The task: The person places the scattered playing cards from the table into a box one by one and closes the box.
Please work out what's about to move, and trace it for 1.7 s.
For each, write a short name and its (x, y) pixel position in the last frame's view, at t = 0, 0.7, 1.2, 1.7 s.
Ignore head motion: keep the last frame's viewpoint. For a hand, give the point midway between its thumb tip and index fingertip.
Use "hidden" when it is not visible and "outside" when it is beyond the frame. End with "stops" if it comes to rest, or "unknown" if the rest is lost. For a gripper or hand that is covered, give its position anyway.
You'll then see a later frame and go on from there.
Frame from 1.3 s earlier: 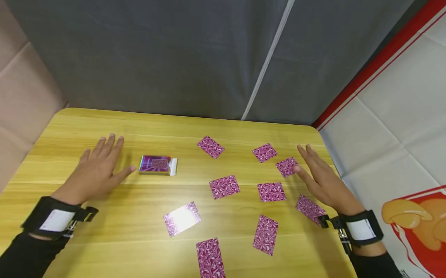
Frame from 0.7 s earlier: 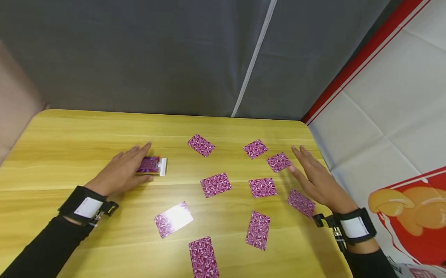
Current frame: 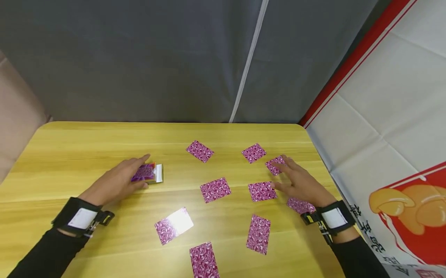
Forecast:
shiny playing card box: (142, 173) (137, 172) (147, 174) (165, 178)
purple patterned playing card: (263, 192) (263, 192) (264, 193) (242, 183)
left hand: (148, 171) (143, 171) (153, 173) (171, 181)
right hand: (276, 174) (273, 191) (276, 191) (257, 185)

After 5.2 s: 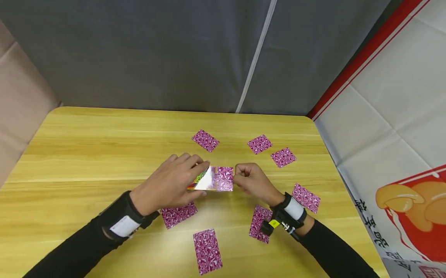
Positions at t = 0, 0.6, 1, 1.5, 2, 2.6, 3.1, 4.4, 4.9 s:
purple patterned playing card: (261, 224) (261, 224) (261, 224) (261, 224) (261, 224) (261, 224) (261, 224) (247, 182) (228, 177)
right hand: (240, 182) (238, 181) (236, 187) (233, 186) (230, 187) (223, 190) (231, 191) (259, 194) (242, 189)

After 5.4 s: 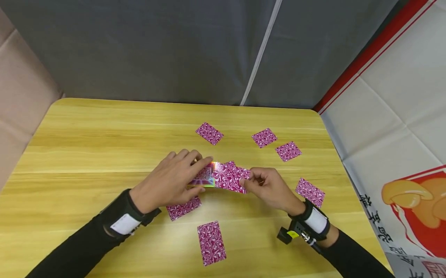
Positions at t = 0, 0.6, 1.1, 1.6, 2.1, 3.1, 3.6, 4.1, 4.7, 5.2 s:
purple patterned playing card: (231, 178) (226, 182) (224, 178) (224, 180) (221, 179) (223, 182) (223, 182) (223, 183) hidden hidden
right hand: (248, 189) (244, 189) (246, 182) (246, 182) (240, 181) (232, 186) (232, 188) (231, 190) (243, 186) (318, 195)

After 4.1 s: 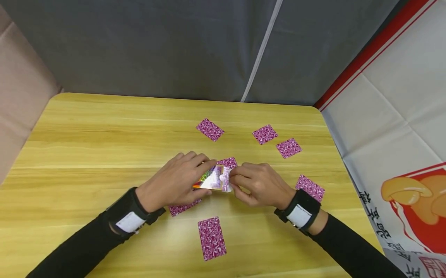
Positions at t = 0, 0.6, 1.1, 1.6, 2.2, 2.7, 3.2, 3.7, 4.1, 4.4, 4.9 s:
purple patterned playing card: (310, 188) (310, 188) (309, 187) (272, 166) (236, 179) (229, 180) (228, 179) (226, 180) stops
right hand: (232, 187) (244, 182) (318, 192) (286, 175) (247, 178) (236, 171) (245, 177) (238, 178) (237, 173) (234, 183) (228, 188)

